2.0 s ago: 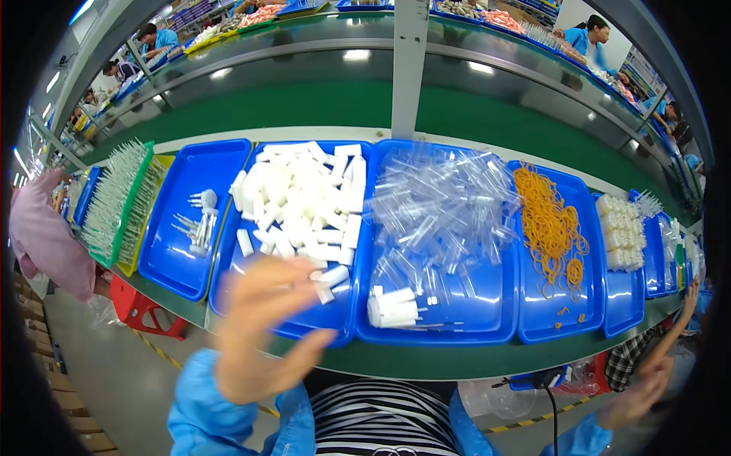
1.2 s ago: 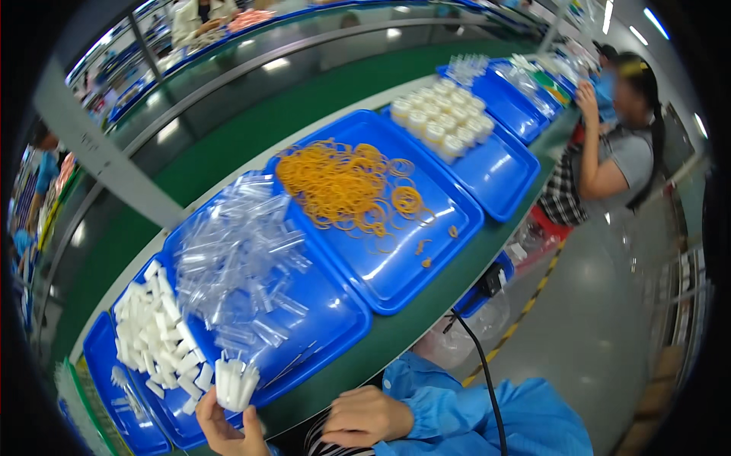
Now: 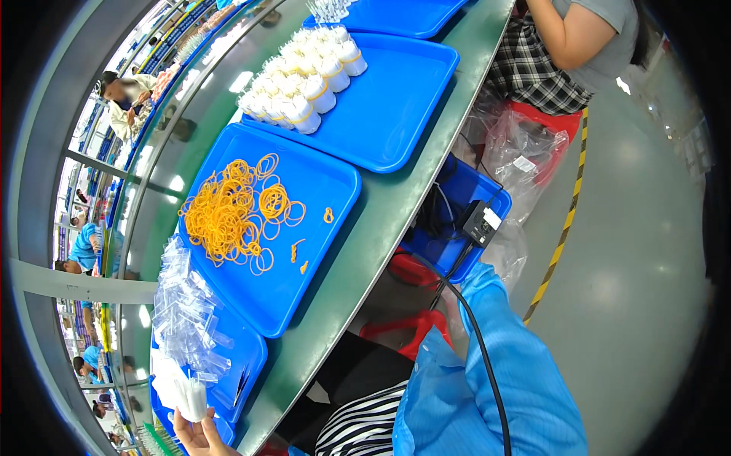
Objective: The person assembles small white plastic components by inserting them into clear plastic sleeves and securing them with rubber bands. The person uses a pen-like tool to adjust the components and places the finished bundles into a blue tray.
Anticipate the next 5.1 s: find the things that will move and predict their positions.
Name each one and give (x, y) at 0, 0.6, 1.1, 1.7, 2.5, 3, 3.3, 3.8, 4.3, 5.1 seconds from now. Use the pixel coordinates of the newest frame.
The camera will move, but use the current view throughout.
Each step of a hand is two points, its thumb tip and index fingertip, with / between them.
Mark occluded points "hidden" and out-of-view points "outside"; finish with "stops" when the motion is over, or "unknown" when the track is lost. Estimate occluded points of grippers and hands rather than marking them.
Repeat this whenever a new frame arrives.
bundle of white plastic components: (191, 399) (210, 389) (226, 393) (214, 412) (220, 395) (226, 406) (213, 403) (220, 399) (215, 401) (222, 400)
clear plastic sleeve: hidden hidden hidden hidden hidden hidden hidden (211, 363) (204, 366) (224, 382)
left hand: (204, 417)/(181, 406) (227, 411)/(201, 397) (258, 409)/(225, 401) (234, 430)/(225, 417) (252, 415)/(234, 403) (256, 422)/(226, 404) (232, 418)/(217, 399) (235, 409)/(223, 393) stops
right hand: (469, 245)/(466, 244) (458, 243)/(454, 244) (492, 272)/(490, 274) (206, 403)/(190, 373) (228, 406)/(217, 384) (243, 415)/(231, 398) (237, 335)/(222, 324) (206, 373)/(210, 346) (201, 375)/(198, 346) (223, 390)/(222, 373)

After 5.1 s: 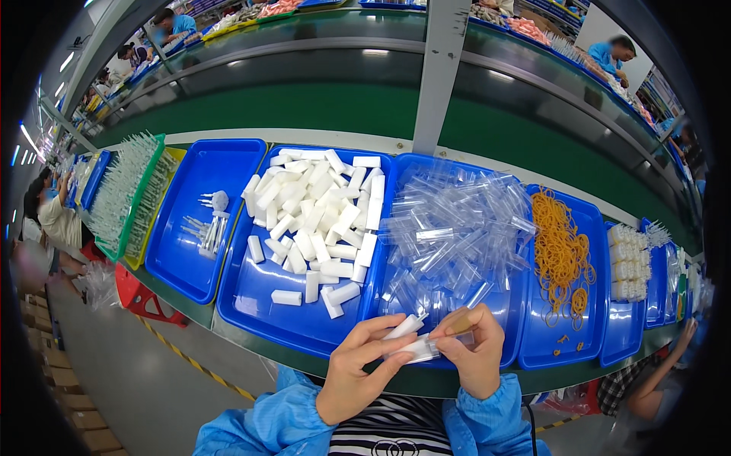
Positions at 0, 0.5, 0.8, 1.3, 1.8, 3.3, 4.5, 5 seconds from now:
bundle of white plastic components: (411, 342) (412, 346) (410, 343) (411, 327) (433, 342) (414, 349) stops
clear plastic sleeve: (449, 341) (448, 349) (425, 353) (426, 329) hidden hidden hidden hidden
clear plastic sleeve: hidden hidden hidden hidden hidden (461, 325) (438, 346) (441, 344)
left hand: (408, 357)/(413, 336) (416, 362)/(421, 347) (412, 363)/(417, 343) (397, 349)/(408, 320) (412, 363)/(415, 320) (407, 373)/(407, 346) (411, 362)/(416, 344) (413, 363)/(421, 338)
right hand: (432, 341)/(453, 331) (431, 350)/(458, 335) (432, 349)/(447, 333) (407, 364)/(452, 307) (418, 362)/(455, 318) (468, 336)/(479, 298) (448, 347)/(459, 326) (447, 344)/(449, 322)

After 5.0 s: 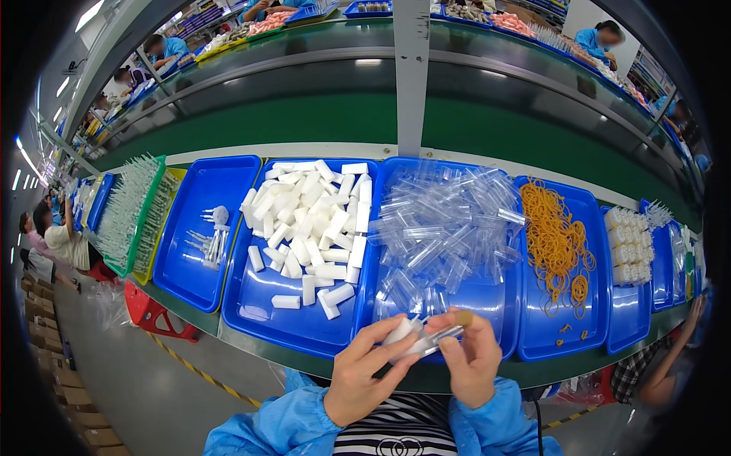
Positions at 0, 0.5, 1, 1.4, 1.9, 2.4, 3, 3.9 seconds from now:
bundle of white plastic components: (409, 340) (411, 337) (428, 349) (404, 343) (408, 342) (400, 341) (399, 338) (411, 344)
clear plastic sleeve: (435, 339) (420, 339) hidden hidden hidden hidden hidden hidden
clear plastic sleeve: hidden hidden hidden hidden (470, 321) (439, 335) (432, 345) (445, 343)
left hand: (410, 360)/(415, 334) (409, 356)/(413, 325) (408, 367)/(410, 338) (397, 361)/(400, 330) (408, 362)/(410, 338) (404, 358)/(405, 336) (395, 352)/(397, 340) (419, 362)/(419, 341)
right hand: (441, 338)/(442, 316) (396, 358)/(433, 303) (414, 377)/(440, 325) (455, 323)/(471, 293) (457, 327)/(474, 295) (433, 338)/(455, 315) (419, 353)/(441, 336) (444, 345)/(469, 316)

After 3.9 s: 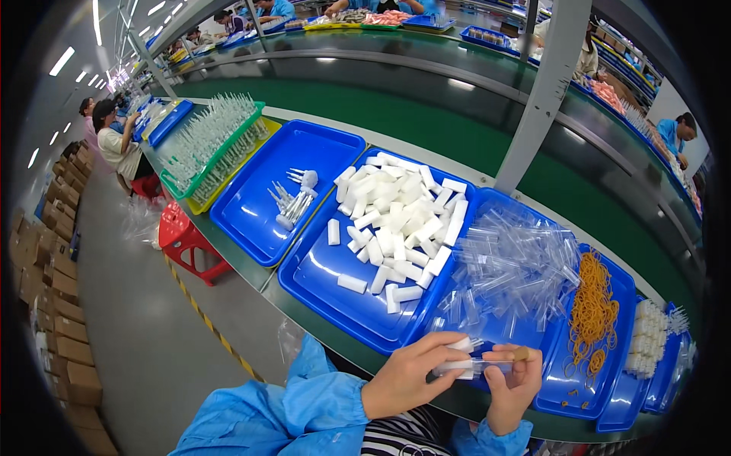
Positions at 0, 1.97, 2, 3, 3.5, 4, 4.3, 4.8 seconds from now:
bundle of white plastic components: (456, 358) (459, 363) (459, 363) (461, 359) (469, 353) (469, 371) (461, 360) (459, 359)
clear plastic sleeve: hidden (496, 364) (496, 364) (486, 361) (478, 357) hidden hidden hidden
left hand: (456, 376)/(465, 357) (457, 380)/(465, 359) (456, 379)/(465, 358) (456, 377)/(471, 352) (461, 385)/(479, 344) (454, 384)/(463, 358) (446, 373)/(461, 345) (447, 376)/(461, 353)
right hand: (487, 367)/(512, 349) (487, 369)/(511, 359) (486, 369)/(510, 360) (479, 366)/(502, 349) (447, 368)/(501, 335) (445, 391)/(491, 359) (506, 341)/(528, 325) (498, 365)/(522, 341)

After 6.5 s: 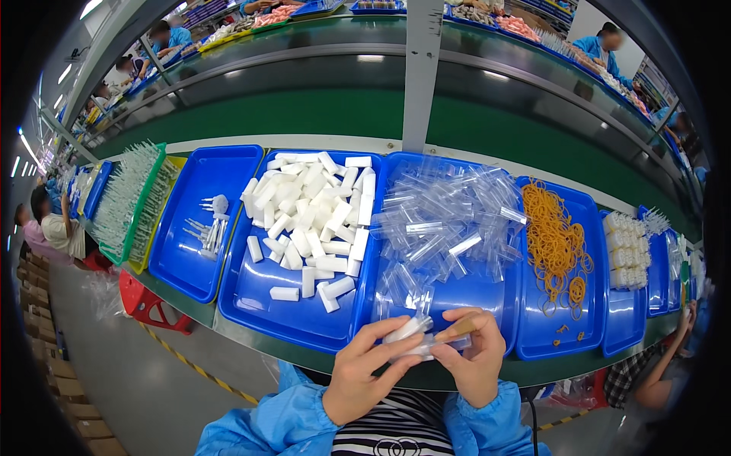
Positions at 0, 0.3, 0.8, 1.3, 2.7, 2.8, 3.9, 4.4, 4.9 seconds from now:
bundle of white plastic components: (409, 341) (413, 331) (429, 335) (428, 350) (408, 344) (409, 343) (386, 343) (416, 366) (407, 355)
clear plastic sleeve: (440, 345) (434, 330) (434, 338) hidden hidden hidden hidden hidden hidden
orange rubber band: hidden hidden hidden hidden (515, 326) (465, 340) (439, 326) (416, 374) (407, 360)
left hand: (413, 358)/(419, 336) (409, 351)/(415, 324) (425, 365)/(421, 323) (419, 357)/(420, 323) (449, 358)/(437, 342) (445, 358)/(434, 341) (431, 354)/(407, 314) (437, 378)/(414, 295) (420, 359)/(431, 325)
right hand: (426, 348)/(452, 329) (421, 350)/(462, 300) (412, 356)/(449, 313) (420, 375)/(441, 329) (514, 337)/(523, 319) (478, 348)/(485, 329) (526, 304)/(485, 281) (416, 395)/(413, 342) (423, 392)/(441, 331)

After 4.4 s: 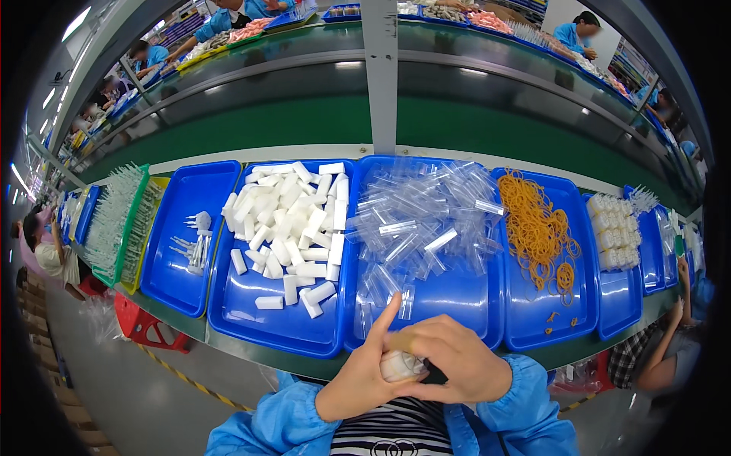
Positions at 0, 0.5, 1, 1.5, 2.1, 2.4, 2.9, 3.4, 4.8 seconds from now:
bundle of white plastic components: (401, 365) (392, 354) (382, 350) (388, 361) (395, 367) (394, 365) (396, 368) (400, 363) (408, 375)
orange rubber band: (402, 373) (392, 360) (379, 360) (384, 368) (391, 372) (391, 370) (391, 372) (399, 370) (406, 379)
dark metal tweezers: hidden hidden (418, 334) (473, 305) (459, 329) (454, 354) (466, 351) (477, 319) (464, 323)
left hand: (425, 376)/(394, 295) (403, 358)/(415, 323) (401, 359)/(404, 325) (409, 377)/(413, 343) (417, 382)/(411, 341) (416, 381)/(407, 341) (416, 381)/(417, 355) (412, 374)/(420, 339) (423, 393)/(430, 362)
right hand: (404, 394)/(393, 341) (412, 390)/(422, 329) (432, 339)/(423, 329) (461, 331)/(468, 308) (418, 359)/(424, 346) (413, 364)/(422, 354) (420, 366)/(430, 353) (452, 334)/(460, 320) (428, 360)/(433, 345)

